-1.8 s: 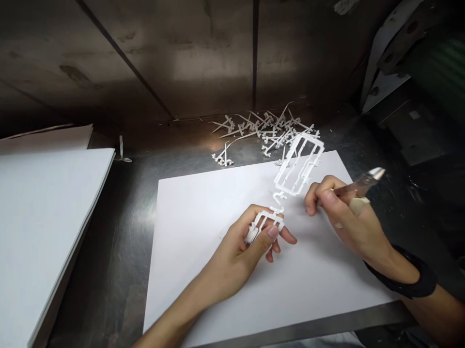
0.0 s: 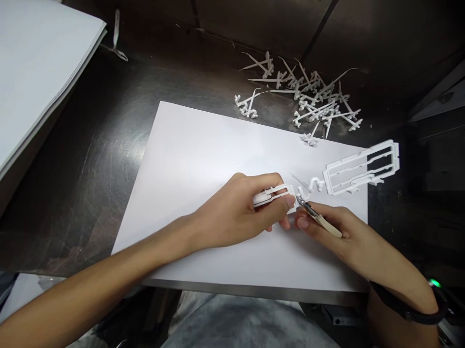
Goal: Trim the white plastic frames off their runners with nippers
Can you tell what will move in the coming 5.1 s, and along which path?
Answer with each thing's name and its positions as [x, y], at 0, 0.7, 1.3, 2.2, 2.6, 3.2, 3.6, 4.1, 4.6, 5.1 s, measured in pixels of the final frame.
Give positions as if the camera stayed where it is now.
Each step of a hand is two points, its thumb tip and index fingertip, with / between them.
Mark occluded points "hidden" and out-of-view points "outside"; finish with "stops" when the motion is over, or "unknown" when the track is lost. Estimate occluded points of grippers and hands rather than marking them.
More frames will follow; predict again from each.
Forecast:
nippers with cream handles: [314, 215] [314, 215] [318, 223] [313, 210] [353, 199] [329, 178] [325, 171] [334, 170] [367, 175] [361, 180]
white plastic frame: [275, 198] [274, 198] [277, 203] [275, 198] [283, 196] [283, 199] [280, 189] [286, 217] [270, 187] [266, 188]
white plastic frame: [362, 168] [331, 167] [323, 171] [353, 159] [317, 145] [317, 145] [314, 157] [335, 169] [369, 188] [331, 183]
white S-shaped plastic runner: [312, 185] [307, 184] [307, 189] [317, 181] [281, 153] [281, 153] [296, 157] [330, 147] [353, 136] [331, 133]
left hand: [300, 207]/[292, 217] [300, 206]/[289, 216] [302, 213]/[294, 223] [295, 208]/[296, 211] [300, 206]/[309, 205] [303, 211]/[313, 207] [303, 202]/[310, 190] [309, 220]/[302, 211] [282, 175]/[286, 156] [259, 144]/[298, 153]
right hand: [296, 222]/[301, 236] [291, 217]/[302, 237] [295, 226]/[297, 242] [306, 207]/[323, 222] [321, 194]/[333, 216] [321, 179]/[333, 140] [324, 175]/[320, 165] [337, 173]/[338, 175] [330, 184]/[330, 193] [325, 185]/[320, 188]

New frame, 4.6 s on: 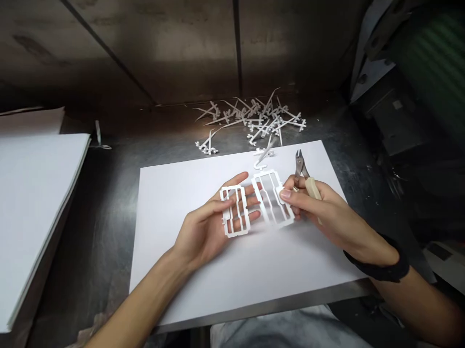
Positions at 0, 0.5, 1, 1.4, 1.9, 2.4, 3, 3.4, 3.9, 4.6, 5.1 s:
nippers with cream handles: [304, 175] [305, 179] [306, 178] [304, 177] [302, 180] [284, 208] [293, 183] [281, 196] [282, 200] [294, 184] [288, 202]
white plastic frame: [235, 211] [229, 214] [228, 211] [223, 209] [226, 213] [236, 222] [230, 216] [229, 220] [227, 219] [230, 222] [223, 218]
white plastic frame: [273, 199] [256, 200] [254, 199] [255, 199] [254, 197] [241, 217] [239, 213] [237, 217] [235, 215] [223, 211] [224, 214]
white S-shaped plastic runner: [262, 159] [249, 162] [250, 164] [251, 164] [253, 163] [237, 184] [233, 179] [233, 181] [238, 177] [229, 174] [253, 192]
left hand: [237, 199]/[245, 178] [210, 182]/[246, 176] [218, 184]/[240, 177] [211, 181]/[235, 173] [212, 182]/[240, 176] [250, 204]/[255, 186] [242, 204]/[250, 181] [250, 210]/[255, 185] [241, 198]/[253, 183] [246, 201]/[255, 190] [250, 215]/[256, 214]
right hand: [277, 192]/[285, 198] [279, 192]/[282, 194] [279, 193]/[283, 193] [279, 190]/[283, 192] [277, 192]/[281, 194] [264, 211]/[259, 209] [275, 190]/[270, 193] [264, 206]/[267, 212] [263, 210]/[269, 214] [268, 196]/[272, 193] [279, 209]/[282, 210]

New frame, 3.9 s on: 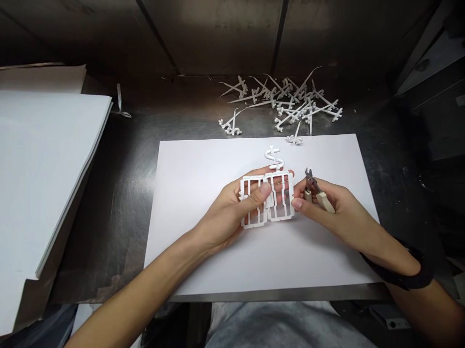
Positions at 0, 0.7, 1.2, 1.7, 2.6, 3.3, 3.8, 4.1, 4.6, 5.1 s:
nippers with cream handles: [314, 189] [330, 174] [316, 193] [319, 204] [320, 210] [322, 215] [321, 212] [319, 209] [317, 208] [337, 181]
white plastic frame: [254, 201] [254, 205] [250, 200] [253, 204] [259, 212] [259, 216] [257, 211] [255, 209] [260, 205] [257, 203]
white plastic frame: [280, 195] [266, 189] [271, 191] [276, 196] [278, 216] [278, 211] [277, 209] [278, 207] [280, 207] [292, 203]
white S-shaped plastic runner: [274, 158] [263, 152] [292, 174] [295, 180] [312, 189] [320, 195] [316, 190] [340, 148] stops
left hand: [275, 180]/[284, 167] [276, 185]/[284, 176] [282, 200]/[286, 200] [287, 206]/[295, 215] [293, 228]/[301, 232] [288, 218]/[294, 224] [288, 215]/[294, 222] [290, 217]/[301, 218] [292, 208]/[285, 211] [254, 162]/[274, 177]
right hand: [291, 197]/[295, 203] [298, 184]/[300, 182] [305, 199]/[308, 201] [312, 208]/[311, 208] unknown

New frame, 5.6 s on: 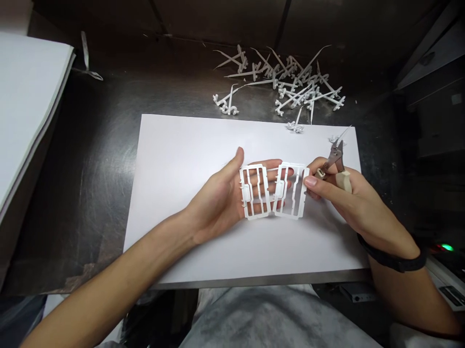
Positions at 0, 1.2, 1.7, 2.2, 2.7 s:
nippers with cream handles: [335, 165] [462, 121] [456, 130] [409, 162] [363, 155]
white plastic frame: [255, 191] hidden hidden [221, 198] [228, 195]
white plastic frame: [291, 190] outside outside [395, 201] [310, 192]
right hand: [305, 178]/[311, 186] outside outside/[458, 172] [378, 172]/[364, 189] [320, 170]/[326, 184]

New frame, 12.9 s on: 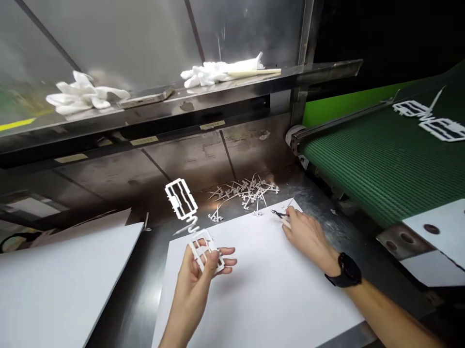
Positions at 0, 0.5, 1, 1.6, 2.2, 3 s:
nippers with cream handles: [284, 219] [284, 220] [280, 228] [279, 225] [276, 231] [286, 232]
pair of white plastic frames on a runner: [193, 225] [217, 220] [228, 227] [225, 226] [232, 232] [246, 236]
left hand: [218, 246]/[214, 244] [234, 239]/[232, 234] [224, 239]/[239, 231] [219, 239]/[237, 231] [220, 244]/[242, 241] [237, 246]/[256, 252]
right hand: [289, 224]/[288, 217] [282, 224]/[280, 223] [267, 235]/[273, 242] [269, 235]/[271, 233] [266, 235]/[267, 235] [277, 239]/[273, 248]

